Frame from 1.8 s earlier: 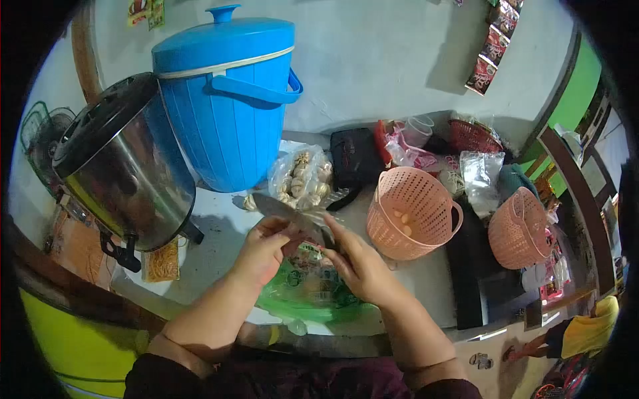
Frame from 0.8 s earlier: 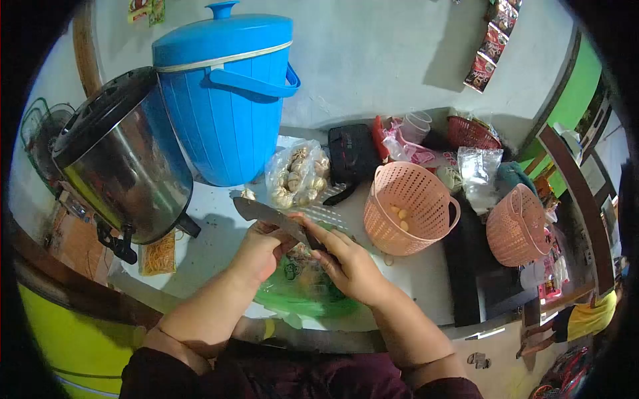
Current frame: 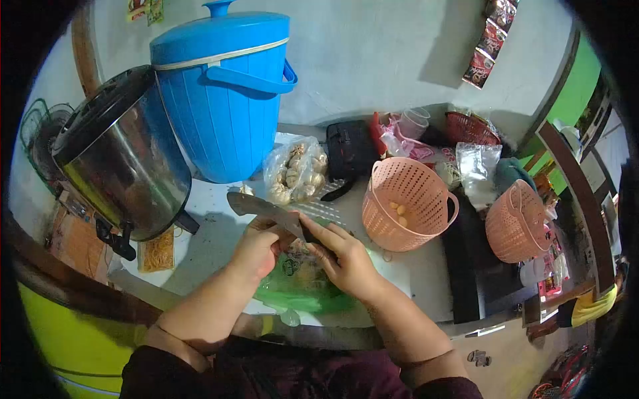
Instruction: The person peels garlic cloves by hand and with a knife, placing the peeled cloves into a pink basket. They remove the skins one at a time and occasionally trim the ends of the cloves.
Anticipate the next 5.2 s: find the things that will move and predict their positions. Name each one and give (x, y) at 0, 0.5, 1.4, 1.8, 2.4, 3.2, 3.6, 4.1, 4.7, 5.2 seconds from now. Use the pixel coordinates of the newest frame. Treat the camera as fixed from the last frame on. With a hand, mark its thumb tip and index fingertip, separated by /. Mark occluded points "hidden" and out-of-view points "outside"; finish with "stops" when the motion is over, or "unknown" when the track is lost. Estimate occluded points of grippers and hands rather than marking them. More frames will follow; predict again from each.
large kitchen knife: (285, 219) (291, 216) (311, 204) (312, 220) (315, 210) (285, 227) (284, 226) (296, 219) (291, 225) (291, 224)
garlic clove: hidden hidden (293, 224) (278, 206) (290, 210) (294, 216) stops
left hand: (285, 225)/(290, 212) (285, 226)/(288, 214) (294, 232)/(295, 221) (276, 210)/(280, 200) (283, 213)/(290, 208) (285, 218)/(292, 210) stops
right hand: (311, 249)/(305, 213) (312, 248)/(307, 215) (332, 235)/(320, 214) (341, 244)/(327, 232) (336, 241)/(332, 208) (314, 256)/(307, 217) (314, 253)/(307, 217) (320, 251)/(309, 225) (315, 254)/(308, 216) (315, 253)/(306, 217)

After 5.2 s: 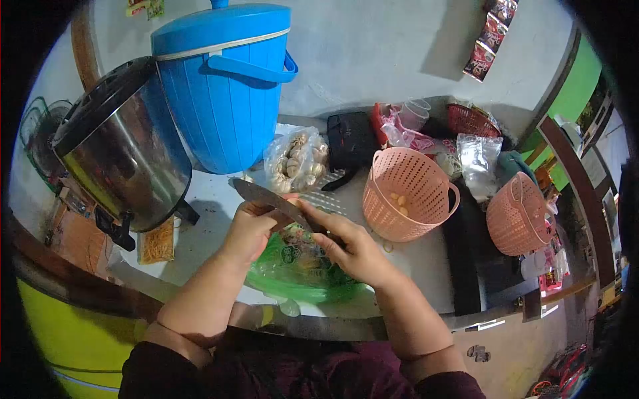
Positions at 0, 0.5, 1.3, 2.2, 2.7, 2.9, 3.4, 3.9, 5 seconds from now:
large kitchen knife: (292, 211) (302, 203) (303, 211) (292, 212) (294, 212) (294, 212) (291, 212) (310, 205) (297, 210)
right hand: (315, 240)/(307, 204) (324, 232)/(317, 203) (332, 237)/(319, 218) (316, 242)/(308, 207) (316, 241)/(308, 208) (316, 242)/(308, 207) (315, 242)/(306, 206) (324, 234)/(314, 201) (318, 239)/(308, 207)

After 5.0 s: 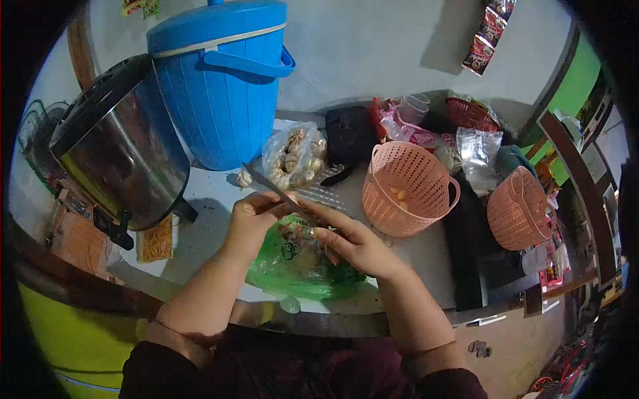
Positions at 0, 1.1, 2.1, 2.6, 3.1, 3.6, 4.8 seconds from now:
large kitchen knife: (296, 205) (319, 195) (299, 207) (295, 208) (285, 209) (327, 191) (297, 210)
garlic clove: (290, 200) (290, 201) (297, 216) (293, 218) (297, 215) (300, 212) (299, 205)
left hand: (287, 208)/(288, 200) (287, 207)/(287, 199) (294, 221)/(293, 209) (292, 222)/(291, 208) (292, 226)/(292, 208) (301, 219)/(299, 209) (292, 218)/(297, 203)
right hand: (317, 235)/(306, 202) (336, 218)/(323, 197) (319, 230)/(307, 210) (315, 232)/(305, 208) (318, 236)/(306, 203) (343, 209)/(327, 202) (322, 238)/(312, 202)

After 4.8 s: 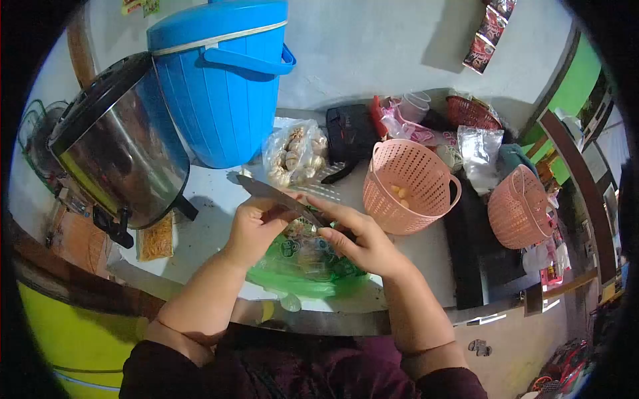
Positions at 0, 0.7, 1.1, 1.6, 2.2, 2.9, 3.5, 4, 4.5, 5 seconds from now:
large kitchen knife: (298, 207) (288, 214) (284, 217) (284, 217) (305, 205) (288, 217) (289, 214) (285, 215) (312, 198) (311, 199)
left hand: (293, 216)/(298, 200) (286, 204)/(298, 191) (281, 203)/(296, 198) (275, 201)/(295, 198) (281, 207)/(292, 199) (279, 204)/(295, 198) (280, 204)/(293, 199) (277, 203)/(292, 199) (285, 207)/(298, 197) (281, 201)/(290, 189)
right hand: (323, 235)/(313, 200) (319, 238)/(308, 201) (317, 240)/(304, 202) (317, 240)/(304, 204) (325, 230)/(311, 200) (318, 243)/(305, 203) (320, 242)/(306, 202) (318, 241)/(304, 204) (331, 224)/(315, 198) (330, 220)/(318, 195)

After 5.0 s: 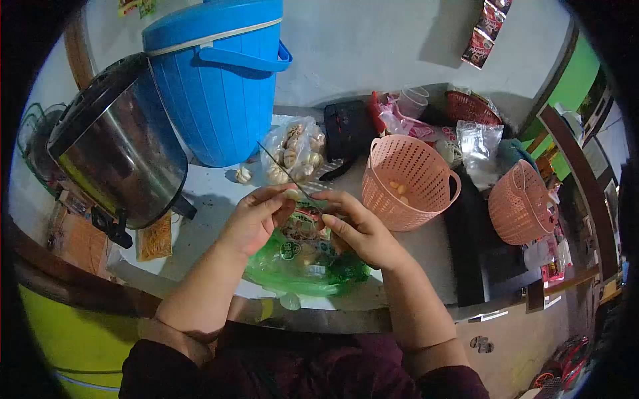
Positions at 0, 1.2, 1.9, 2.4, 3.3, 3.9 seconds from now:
large kitchen knife: (308, 197) (313, 195) (309, 195) (285, 216) (296, 207) (282, 219)
garlic clove: (291, 195) (296, 201) (283, 191) (285, 205) (290, 212) (283, 206)
left hand: (278, 198)/(287, 187) (285, 205)/(294, 189) (270, 189)/(283, 185) (279, 200)/(285, 206) (279, 206)/(290, 206) (279, 205)/(291, 208)
right hand: (328, 218)/(315, 193) (331, 214)/(313, 199) (329, 215)/(316, 202) (317, 242)/(301, 209) (321, 233)/(305, 203) (315, 242)/(297, 209)

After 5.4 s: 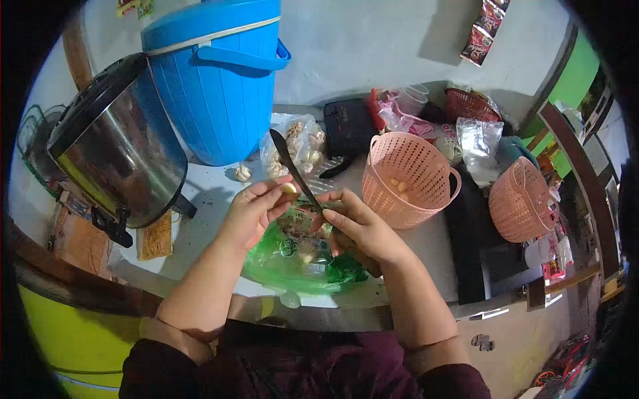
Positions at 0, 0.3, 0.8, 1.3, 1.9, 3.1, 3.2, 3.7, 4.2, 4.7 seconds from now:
large kitchen knife: (309, 194) (313, 193) (285, 207) (285, 206) (299, 198) (303, 190) (290, 205) (286, 202) (283, 203) (299, 197)
garlic clove: (289, 189) (287, 192) (289, 198) (287, 197) (289, 200) (278, 195) (280, 198) (290, 196) (287, 196) (290, 203)
left hand: (276, 189)/(287, 179) (273, 187)/(286, 183) (278, 194)/(286, 190) (281, 196)/(288, 189) (276, 195)/(286, 194) (266, 187)/(278, 191) (270, 189)/(279, 190) (280, 203)/(287, 189) (284, 208)/(289, 195) (287, 207)/(286, 195)
right hand: (329, 210)/(317, 203) (329, 212)/(317, 192) (313, 235)/(303, 199) (312, 235)/(301, 199) (317, 225)/(308, 193) (325, 220)/(317, 188) (316, 230)/(309, 191) (310, 232)/(304, 193) (310, 234)/(301, 193) (316, 226)/(304, 195)

